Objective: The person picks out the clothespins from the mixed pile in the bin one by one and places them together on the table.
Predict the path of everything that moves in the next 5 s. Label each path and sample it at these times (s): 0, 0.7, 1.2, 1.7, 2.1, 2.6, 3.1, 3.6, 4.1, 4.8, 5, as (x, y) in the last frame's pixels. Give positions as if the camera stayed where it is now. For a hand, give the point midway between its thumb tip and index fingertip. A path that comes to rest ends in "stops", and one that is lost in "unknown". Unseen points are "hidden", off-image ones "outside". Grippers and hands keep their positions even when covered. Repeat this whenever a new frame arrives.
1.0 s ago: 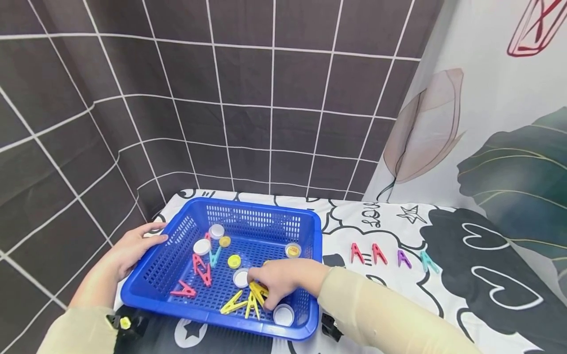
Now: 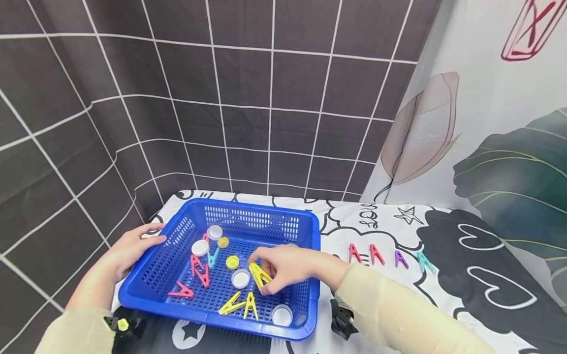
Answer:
yellow clothespin: (260, 276) (283, 254) (314, 256) (343, 257) (355, 264) (358, 274) stops
right hand: (259, 279) (281, 259) (312, 258) (343, 259) (356, 266) (358, 274) (356, 278) (357, 261) (328, 242) (277, 251) (272, 262)

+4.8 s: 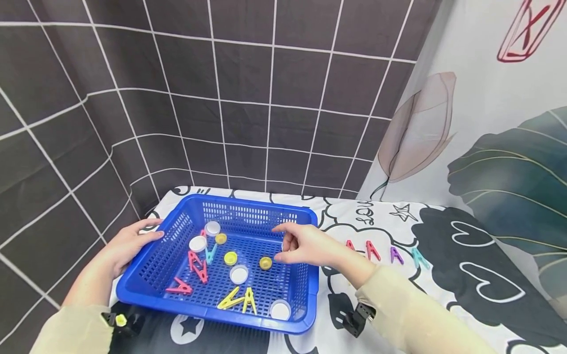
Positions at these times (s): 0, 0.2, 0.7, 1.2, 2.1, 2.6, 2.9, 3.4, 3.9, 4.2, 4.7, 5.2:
right hand: (277, 247) (271, 258) (256, 283) (250, 303) (255, 313) stops

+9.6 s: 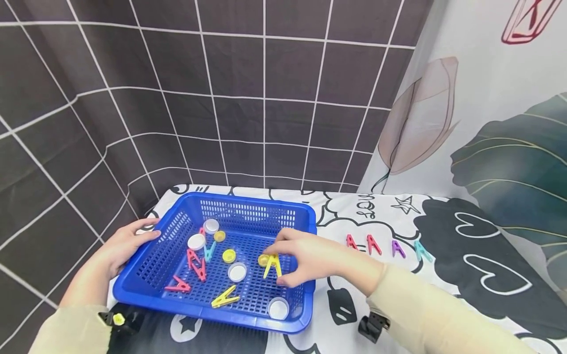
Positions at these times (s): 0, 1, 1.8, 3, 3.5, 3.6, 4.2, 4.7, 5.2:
yellow clothespin: (273, 265) (353, 262) (379, 272) hidden hidden hidden (377, 269) stops
right hand: (275, 270) (356, 265) (382, 278) (293, 251) (258, 268) (251, 269) (227, 274) (226, 297) (225, 307)

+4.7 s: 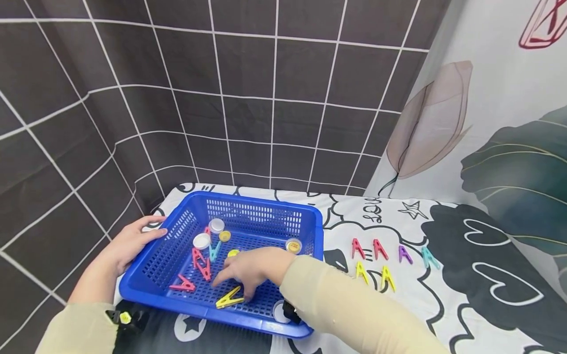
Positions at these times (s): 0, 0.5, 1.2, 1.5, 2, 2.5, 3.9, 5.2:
yellow clothespin: (229, 299) (229, 299) (227, 299) (225, 286) (228, 263) (247, 253) (309, 238) (364, 237)
right hand: (230, 298) (229, 307) (229, 308) (226, 296) (227, 271) (244, 260) (308, 241) (365, 241)

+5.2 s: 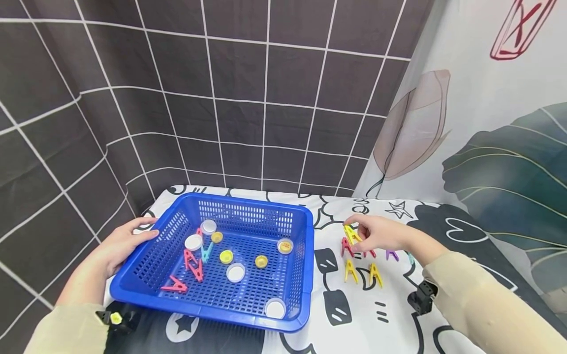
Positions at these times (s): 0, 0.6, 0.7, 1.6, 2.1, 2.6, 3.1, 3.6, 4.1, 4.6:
yellow clothespin: (353, 235) (374, 244) (377, 246) (395, 270) (397, 274) (396, 273) (396, 275) (395, 275) (395, 275) hidden
right hand: (353, 239) (375, 247) (377, 249) (396, 274) (398, 278) (396, 279) (397, 273) (369, 250) (337, 235) (308, 224)

